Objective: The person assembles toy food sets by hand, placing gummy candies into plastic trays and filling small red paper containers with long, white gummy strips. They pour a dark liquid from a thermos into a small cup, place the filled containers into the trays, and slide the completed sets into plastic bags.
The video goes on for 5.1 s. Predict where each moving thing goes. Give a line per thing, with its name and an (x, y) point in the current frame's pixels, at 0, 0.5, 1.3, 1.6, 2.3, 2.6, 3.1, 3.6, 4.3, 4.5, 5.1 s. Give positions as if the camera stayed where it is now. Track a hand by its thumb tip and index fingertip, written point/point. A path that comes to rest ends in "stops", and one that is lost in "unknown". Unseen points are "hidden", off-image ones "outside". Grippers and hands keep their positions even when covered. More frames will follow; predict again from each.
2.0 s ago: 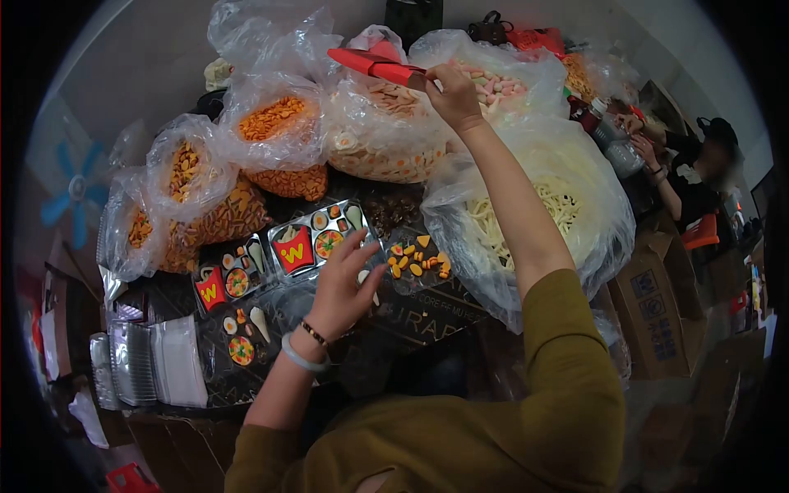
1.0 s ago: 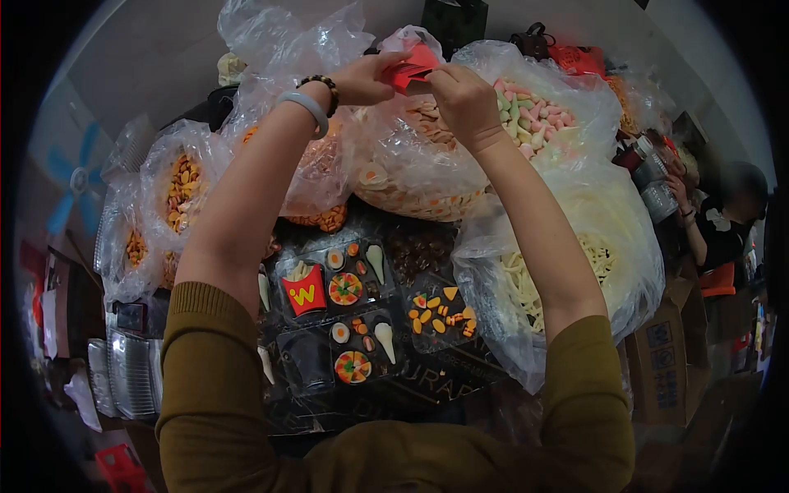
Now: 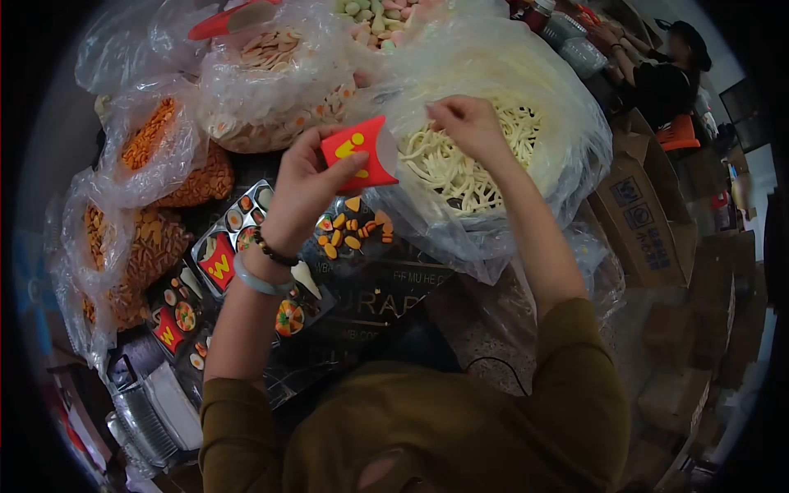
red paper fry container: (360, 154) (394, 118) (427, 173) (429, 179) (422, 185) (426, 189) (404, 198) (361, 248) (250, 364) (248, 382) (264, 340)
bunch of white gummy strips: hidden (436, 101) (478, 121) (451, 160) (445, 173) (440, 179) (430, 191) (384, 235) (254, 344) (252, 363) (247, 339)
left hand: (362, 152)/(354, 132) (398, 115)/(387, 107) (425, 172)/(415, 160) (432, 167)/(420, 159) (435, 171)/(416, 165) (435, 166)/(415, 165) (415, 185)/(393, 176) (367, 238)/(350, 221) (248, 362)/(234, 353) (246, 379)/(233, 372) (265, 350)/(233, 334)
right hand: (429, 111)/(431, 114) (446, 120)/(457, 98) (489, 129)/(485, 119) (449, 172)/(439, 168) (447, 164)/(442, 147) (436, 188)/(428, 172) (438, 210)/(436, 193) (387, 246)/(375, 220) (267, 372)/(262, 365) (258, 388)/(261, 386) (251, 328)/(247, 326)

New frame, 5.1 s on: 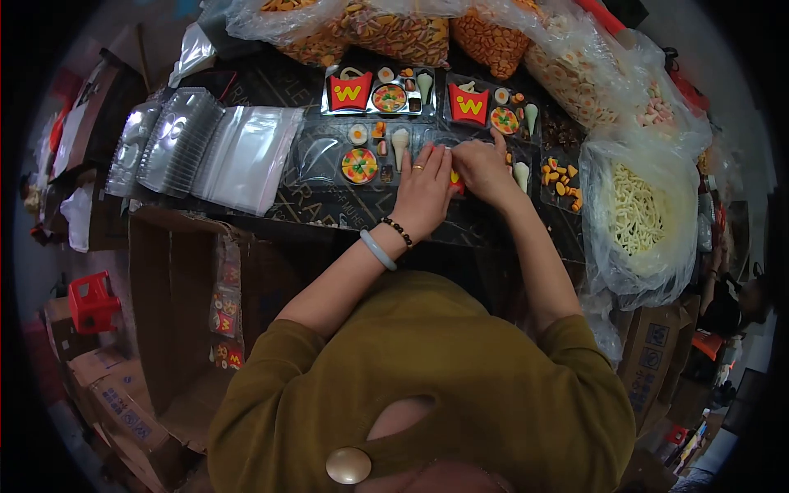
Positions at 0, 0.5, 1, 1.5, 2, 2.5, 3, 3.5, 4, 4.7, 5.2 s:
stack of red paper fry containers: (604, 17) (604, 17) (604, 17) (604, 17) (604, 17) (599, 10) (602, 11) (622, 28) (647, 37) hidden hidden
red paper fry container: hidden hidden hidden hidden hidden hidden hidden hidden (642, 116) (617, 176) (631, 185)
left hand: (450, 186)/(448, 150) (355, 121)/(344, 101) (349, 109)/(342, 95) (352, 110)/(349, 71) (353, 107)/(353, 68) (396, 141)/(396, 95) (419, 153)/(416, 107) (496, 163)/(509, 125) (626, 120)/(662, 87) (601, 189)/(634, 154) (566, 156)/(591, 119)
right hand: (458, 162)/(453, 158) (362, 70)/(358, 64) (348, 82)/(350, 82) (348, 76)/(351, 74) (637, 43)/(644, 40) (630, 37)/(634, 37) (632, 37)/(635, 40) (651, 60)/(656, 62) (649, 120)/(655, 118) (622, 185)/(625, 177) (637, 196)/(642, 192)

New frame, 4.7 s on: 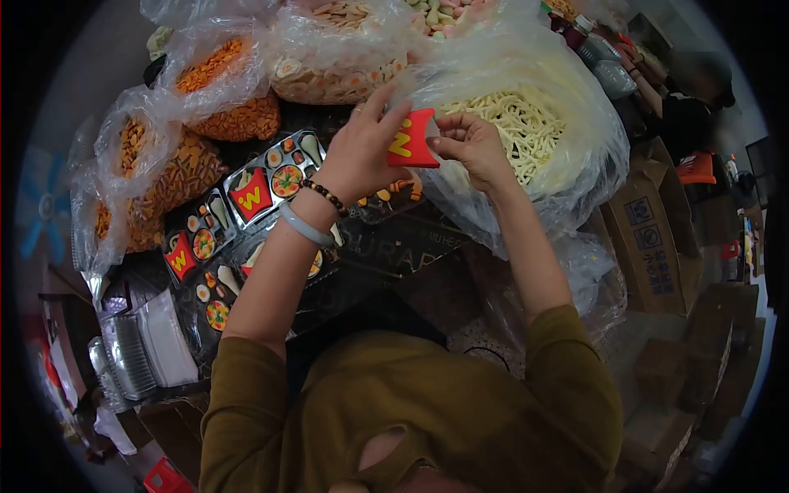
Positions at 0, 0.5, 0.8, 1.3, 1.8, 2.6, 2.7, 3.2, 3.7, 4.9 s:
red paper fry container: (414, 138) (454, 122) (412, 143) (435, 157) (461, 145) (440, 152) (441, 153) (452, 152) (446, 151) (370, 212)
red paper fry container: hidden (348, 143) (317, 119) stops
bunch of white gummy strips: hidden hidden hidden (490, 125) (470, 135) (472, 175) (471, 177) (469, 161) (466, 144) (396, 200)
left hand: (405, 170)/(406, 100) (353, 165)/(343, 107) (418, 150)/(397, 121) (441, 156)/(428, 145) (461, 136)/(450, 129) (457, 143)/(434, 136) (458, 144)/(433, 135) (467, 140)/(446, 131) (450, 131)/(445, 134) (370, 199)/(370, 185)
right hand: (429, 141)/(435, 124) (471, 127)/(476, 116) (437, 148)/(437, 137) (488, 135)/(499, 131) (471, 137)/(474, 133) (484, 185)/(474, 170) (480, 193)/(475, 181) (460, 161)/(453, 148) (472, 140)/(467, 135) (515, 124)/(518, 119)

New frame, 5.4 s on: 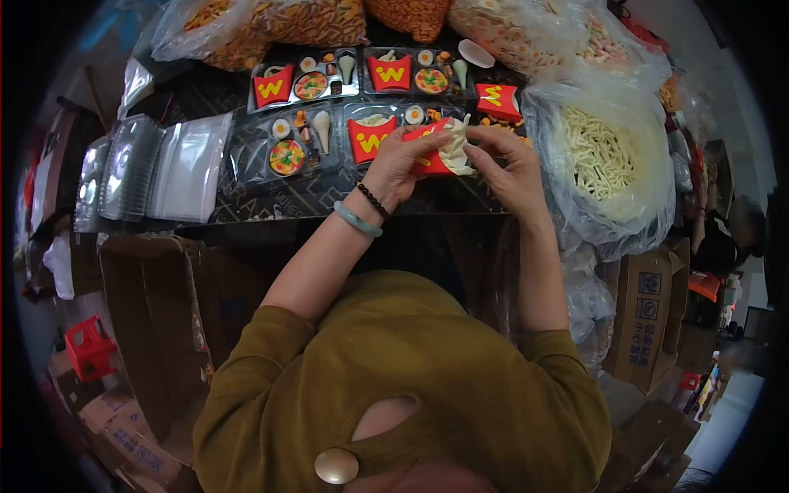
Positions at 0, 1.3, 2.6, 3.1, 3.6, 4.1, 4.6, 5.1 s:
red paper fry container: (432, 148) (238, 203) (252, 156) (243, 164) stops
red paper fry container: (272, 86) (272, 86) (272, 86) (252, 89) (244, 94) (269, 83) stops
bunch of white gummy strips: (456, 147) (247, 184) (248, 142) (237, 143) stops
left hand: (445, 134)/(431, 126) (238, 187)/(230, 189) (261, 167)/(238, 144) (252, 101)/(229, 88) (252, 102)/(246, 89) (245, 116)/(221, 102) (125, 164)/(119, 172) (125, 167)/(122, 172)
right hand: (468, 150)/(470, 133) (254, 193)/(250, 185) (250, 109)/(250, 105) (246, 84)/(252, 81) (243, 76)/(241, 74) (262, 70)/(266, 70) (272, 72)/(274, 69) (351, 125)/(354, 107)

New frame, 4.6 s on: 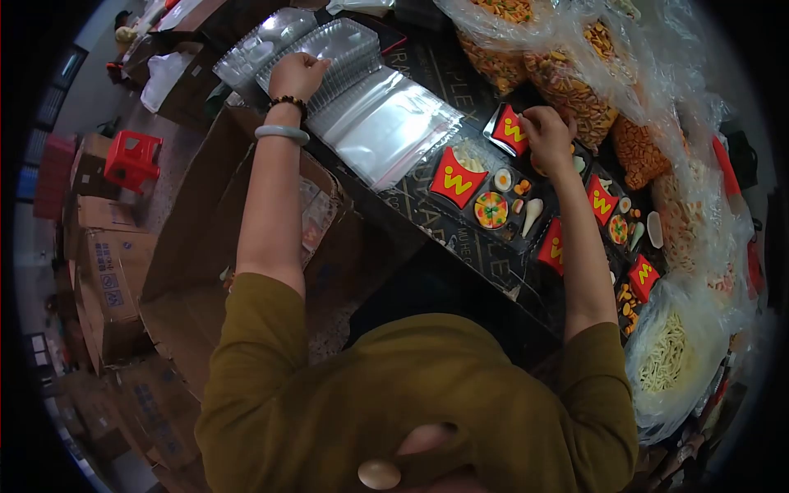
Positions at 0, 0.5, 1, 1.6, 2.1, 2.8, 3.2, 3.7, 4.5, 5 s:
left hand: (326, 62)/(310, 62) (322, 63)/(313, 65) (306, 71)/(303, 66) (431, 175)/(421, 145) (459, 204)/(453, 169) (324, 64)/(309, 68) (325, 65)/(307, 70) (325, 64)/(307, 71) (323, 65)/(310, 68) (332, 64)/(311, 68)
right hand: (526, 118)/(527, 115) (565, 233)/(576, 221) (537, 255)/(570, 222) (479, 153)/(484, 140) (471, 160)/(467, 157) (453, 160)/(467, 167) stops

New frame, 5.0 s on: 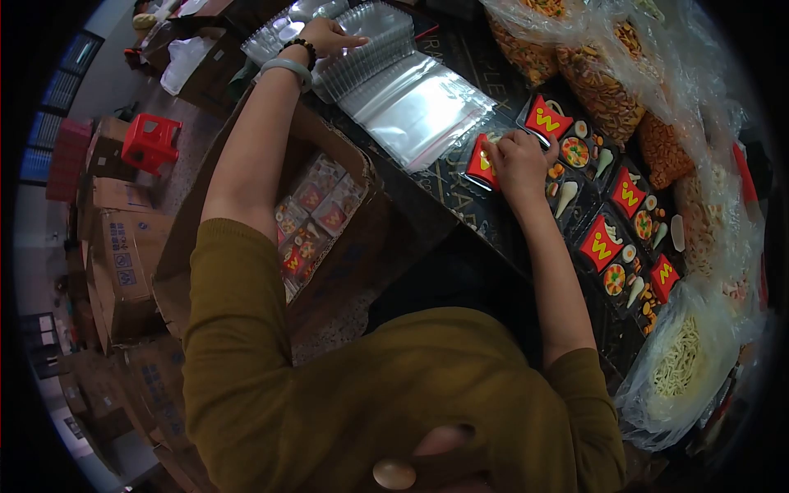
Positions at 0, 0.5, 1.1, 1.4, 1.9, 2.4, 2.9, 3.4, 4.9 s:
red paper fry container: (482, 160) (482, 160) (489, 163) (503, 169) (503, 169) (513, 170) (491, 177) (484, 180) (482, 178)
bunch of white gummy strips: hidden hidden hidden (512, 151) (512, 151) (522, 154) (503, 161) (500, 162) (496, 162)
clear plastic tray with gummy candies: (523, 179) (523, 179) (523, 179) (523, 179) (523, 179) (533, 184) (509, 198) (509, 196) (516, 201)
clear plastic tray lid: hidden (355, 28) outside (535, 98) (525, 173) (535, 180) (515, 195) stops
left hand: (366, 44)/(344, 48) (362, 45)/(343, 45) (312, 4)/outside (474, 95)/(492, 78) (492, 150)/(490, 122) (496, 153)/(490, 129) (468, 159)/(465, 144) (438, 143)/(428, 128) (421, 114)/(406, 125)
right hand: (487, 144)/(500, 151) (487, 144)/(501, 152) (489, 144)/(501, 151) (635, 156)/(632, 154) (525, 231)/(542, 162) (537, 229)/(555, 169) (503, 242)/(534, 181) (482, 218)/(503, 165) unknown

